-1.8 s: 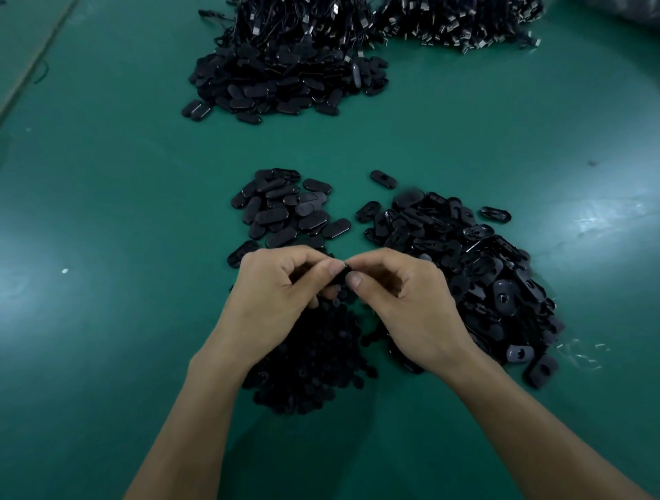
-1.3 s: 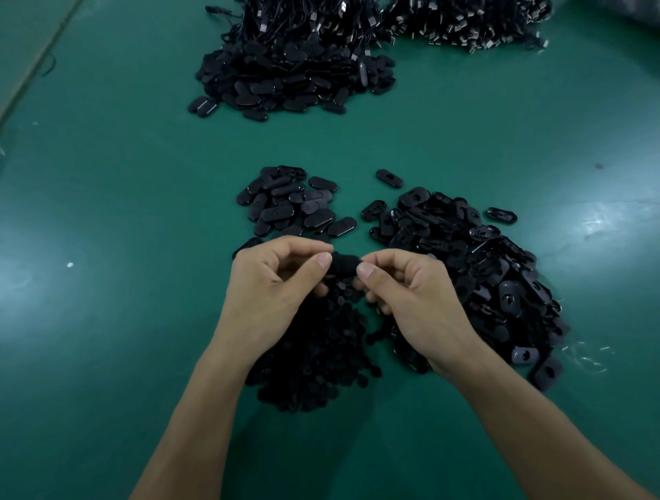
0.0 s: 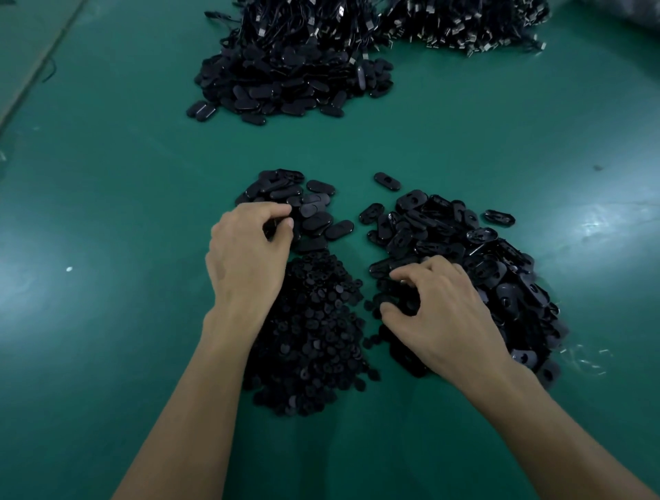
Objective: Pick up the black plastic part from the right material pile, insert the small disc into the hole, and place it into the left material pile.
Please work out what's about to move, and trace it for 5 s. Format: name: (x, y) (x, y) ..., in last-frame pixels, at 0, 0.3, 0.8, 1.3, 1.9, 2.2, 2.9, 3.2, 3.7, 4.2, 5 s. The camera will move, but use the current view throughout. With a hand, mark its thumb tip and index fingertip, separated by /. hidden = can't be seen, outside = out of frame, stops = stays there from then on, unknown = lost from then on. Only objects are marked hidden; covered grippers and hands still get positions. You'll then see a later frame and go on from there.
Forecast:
black oval plastic part: (397, 292) (397, 295) (363, 278) (333, 258) (332, 261) (339, 261) (340, 257) (350, 267) (325, 259) (328, 261) (352, 272)
small black disc: hidden hidden hidden hidden (367, 292) (366, 279) (372, 265) (371, 264) (373, 261) (364, 265) (362, 271)
left hand: (285, 214)/(287, 203) (305, 229)/(309, 223) (364, 258)/(353, 287) (326, 257)/(330, 251) (325, 257)/(331, 245) (328, 258)/(335, 249) (338, 260)/(334, 255) (358, 273)/(348, 252) (335, 248)/(325, 241) (333, 247)/(323, 241) (353, 269)/(358, 259)
right hand: (379, 299)/(388, 268) (388, 295)/(386, 283) (364, 283)/(360, 269) (363, 300)/(368, 289) (368, 290)/(369, 296) (369, 279)/(351, 269) (365, 269)/(365, 254) (368, 267)/(369, 261) (369, 266)/(371, 259) (365, 267)/(365, 260) (358, 274)/(372, 267)

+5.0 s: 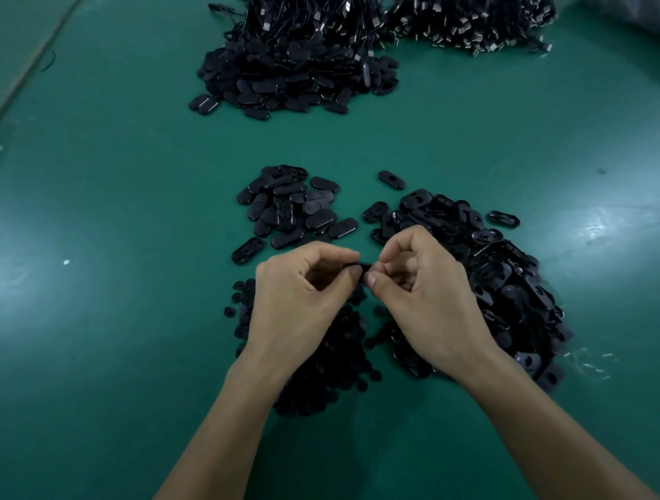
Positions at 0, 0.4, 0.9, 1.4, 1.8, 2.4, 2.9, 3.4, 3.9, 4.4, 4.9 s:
black oval plastic part: (357, 270) (368, 273) (358, 277) (361, 273) (361, 270) (360, 275) (308, 212) (300, 217) (311, 227) stops
left hand: (357, 268)/(363, 257) (362, 277)/(373, 267) (364, 284)/(361, 268) (365, 279)/(370, 259) (366, 276)/(364, 251) (363, 281)/(360, 260) (307, 213)/(303, 198) (311, 210)/(302, 188) (330, 249)/(327, 265) (335, 257)/(332, 275) (340, 260)/(337, 276)
right hand: (363, 273)/(378, 266) (373, 277)/(398, 275) (367, 270)/(385, 274) (370, 276)/(359, 262) (369, 278)/(369, 269) (368, 279)/(368, 276) (420, 270)/(418, 250) (409, 272)/(410, 269) (405, 270)/(411, 268) (393, 266)/(415, 270) (388, 272)/(400, 257)

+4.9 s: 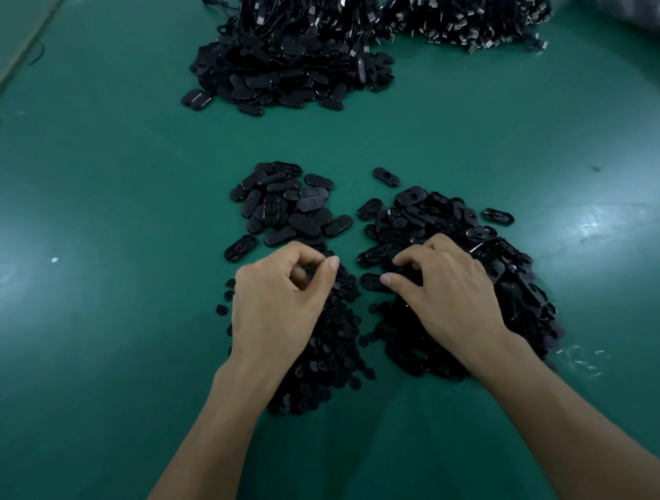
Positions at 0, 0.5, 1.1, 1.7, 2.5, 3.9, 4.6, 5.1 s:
black oval plastic part: (385, 253) (385, 252) (385, 247) (362, 252) (323, 256) (315, 252) (316, 249) (325, 252)
left hand: (333, 257)/(330, 273) (306, 260)/(331, 264) (317, 269)/(338, 271) (347, 257)/(347, 246) (308, 242)/(311, 230) (306, 249)/(307, 238) (304, 248)/(303, 238) (313, 251)/(313, 239)
right hand: (382, 270)/(394, 254) (404, 253)/(408, 263) (391, 244)/(388, 229) (376, 250)/(370, 249) (333, 299)/(335, 285) (323, 296)/(338, 300) (341, 272)/(341, 284) (345, 265)/(339, 266)

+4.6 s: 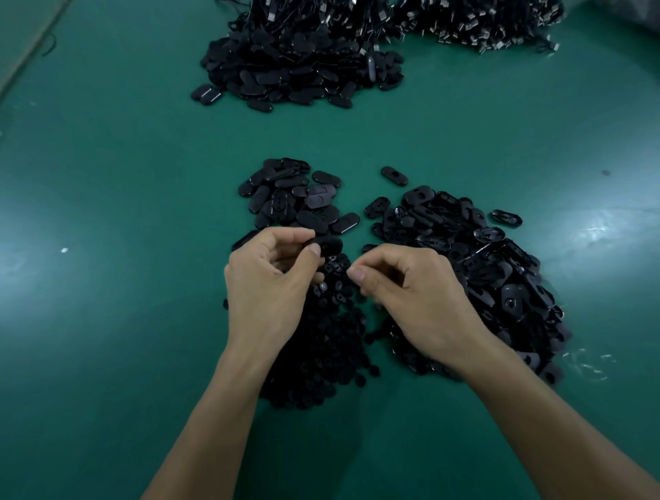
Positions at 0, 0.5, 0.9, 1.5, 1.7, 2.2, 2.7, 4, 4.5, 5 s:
black oval plastic part: (324, 245) (333, 249) (343, 252) (345, 265) (346, 262) (338, 268) (347, 259) (346, 256) (347, 252) (352, 253)
small black disc: (350, 270) (352, 259) (354, 255) hidden hidden hidden hidden hidden hidden hidden
left hand: (312, 244)/(312, 234) (321, 247)/(321, 235) (337, 254)/(337, 243) (347, 275)/(354, 253) (348, 270)/(356, 249) (344, 266)/(346, 250) (353, 265)/(354, 245) (349, 262)/(341, 245) (350, 262)/(346, 244) (354, 263)/(350, 245)
right hand: (349, 269)/(349, 281) (353, 262)/(347, 262) (352, 254)/(366, 249) (356, 265)/(382, 270) (360, 261)/(387, 268) (363, 257)/(379, 271) (359, 262)/(349, 245) (358, 259)/(356, 241) (357, 253)/(353, 247) (362, 251)/(384, 257)

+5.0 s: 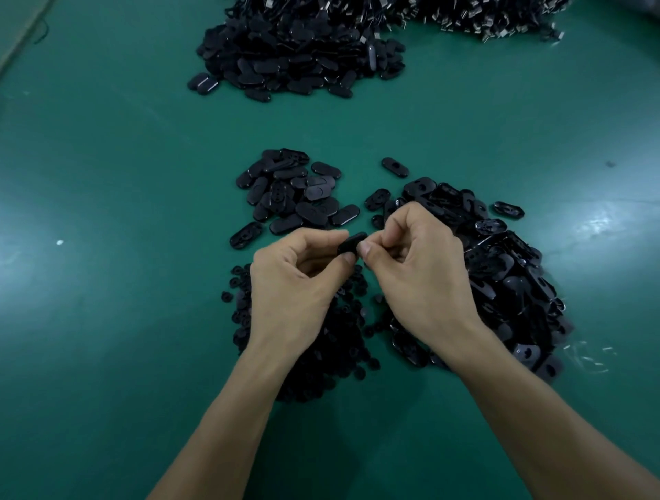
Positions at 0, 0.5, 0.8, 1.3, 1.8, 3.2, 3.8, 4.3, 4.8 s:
black oval plastic part: (352, 244) (350, 249) (338, 256) (349, 253) (344, 252) (352, 248) (349, 259) stops
left hand: (354, 255)/(350, 237) (353, 258)/(356, 242) (349, 259)/(349, 247) (358, 259)/(352, 237) (347, 256)/(342, 240) (351, 258)/(354, 232) (354, 269)/(364, 249) (357, 261)/(358, 243) (364, 267)/(354, 244)
right hand: (362, 243)/(384, 248) (360, 251)/(384, 263) (363, 259)/(366, 264) (361, 255)/(356, 251) (356, 258)/(350, 240) (363, 250)/(376, 240) (369, 256)/(377, 259) (363, 254)/(354, 236) (363, 264)/(359, 256)

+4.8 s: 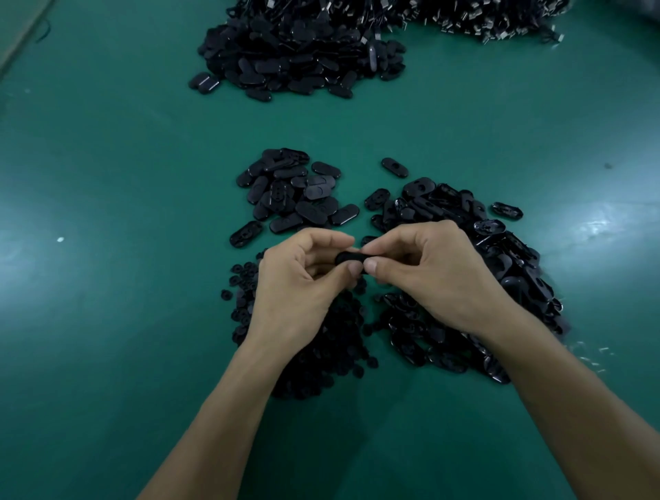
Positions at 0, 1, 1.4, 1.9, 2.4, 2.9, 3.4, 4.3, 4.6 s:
black oval plastic part: (353, 259) (313, 217) (305, 194) (302, 197) hidden hidden hidden hidden hidden
black oval plastic part: hidden (384, 244) (382, 244) (402, 217) (385, 221) (347, 213) (335, 199) (335, 221) (343, 227)
left hand: (363, 266)/(353, 243) (312, 220)/(308, 207) (305, 192)/(292, 173) (299, 208)/(303, 210) (363, 223)/(366, 225) (330, 211)/(336, 208) (315, 197)/(319, 199) (320, 218)/(330, 204) (330, 223)/(341, 212)
right hand: (362, 263)/(358, 255) (407, 237)/(400, 217) (379, 244)/(377, 221) (419, 213)/(412, 204) (401, 228)/(399, 215) (378, 254)/(376, 234) (361, 281)/(361, 278) (350, 292)/(345, 293) (352, 292)/(354, 298)

